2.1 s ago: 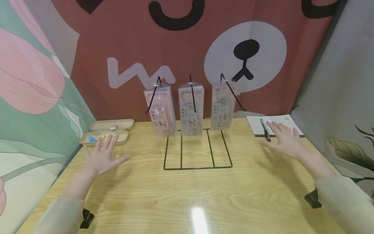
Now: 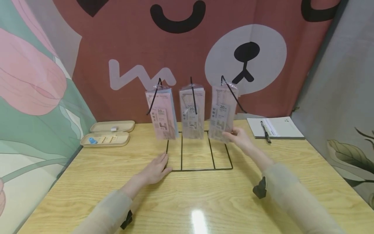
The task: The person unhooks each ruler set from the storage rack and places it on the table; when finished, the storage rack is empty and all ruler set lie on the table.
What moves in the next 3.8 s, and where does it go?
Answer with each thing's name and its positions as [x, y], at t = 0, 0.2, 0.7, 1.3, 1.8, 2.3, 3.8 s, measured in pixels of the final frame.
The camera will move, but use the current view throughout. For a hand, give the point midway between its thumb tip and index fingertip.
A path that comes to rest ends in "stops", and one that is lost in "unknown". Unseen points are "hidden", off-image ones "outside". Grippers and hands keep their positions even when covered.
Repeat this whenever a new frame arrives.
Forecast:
gray ruler set packet: [222, 115] [223, 118] [232, 139] [265, 148] [264, 162] [252, 169] [251, 170]
right hand: [224, 131] [225, 135] [235, 159] [264, 174] [274, 174] [269, 176] [226, 118]

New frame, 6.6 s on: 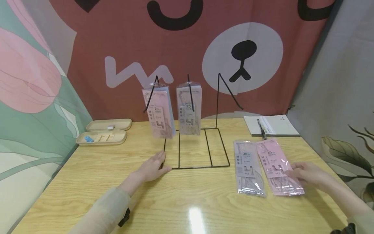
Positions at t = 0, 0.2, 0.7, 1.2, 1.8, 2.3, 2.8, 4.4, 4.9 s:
gray ruler set packet: [189, 110] [189, 110] [189, 110] [189, 110] [189, 110] [188, 111] [192, 123] hidden hidden

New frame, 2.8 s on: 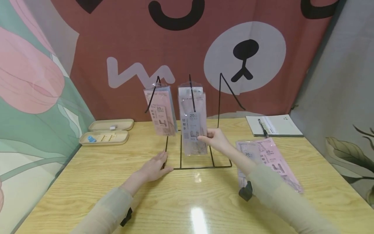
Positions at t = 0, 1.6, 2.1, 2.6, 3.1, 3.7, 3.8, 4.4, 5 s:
gray ruler set packet: [193, 124] hidden hidden [306, 166] stops

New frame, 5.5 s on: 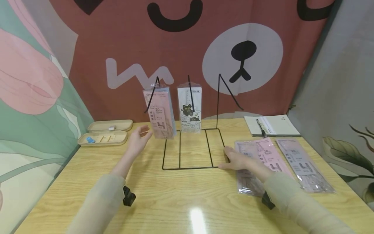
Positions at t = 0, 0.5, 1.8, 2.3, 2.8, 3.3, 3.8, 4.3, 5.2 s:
pink ruler set packet: [158, 114] [159, 113] [156, 138] [130, 144] [134, 165] [142, 167] [147, 170] stops
left hand: [151, 129] [156, 130] [158, 152] [134, 161] [129, 169] [134, 167] [141, 141] [154, 125] [162, 128]

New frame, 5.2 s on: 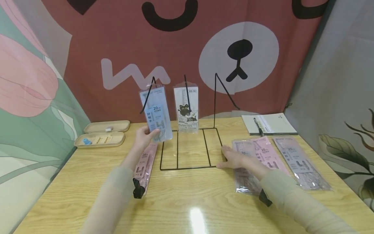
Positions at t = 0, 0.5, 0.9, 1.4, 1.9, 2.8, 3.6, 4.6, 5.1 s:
blue ruler set packet: [156, 115] [154, 127] [149, 138] [128, 146] [111, 159] [121, 167] stops
white ruler set packet with black cat print: [186, 109] [186, 109] [186, 109] [186, 109] [186, 109] [186, 109] [186, 109] [188, 109] [188, 117]
left hand: [159, 128] [158, 142] [155, 153] [137, 163] [109, 166] [118, 154] [167, 127] [186, 124] [189, 136]

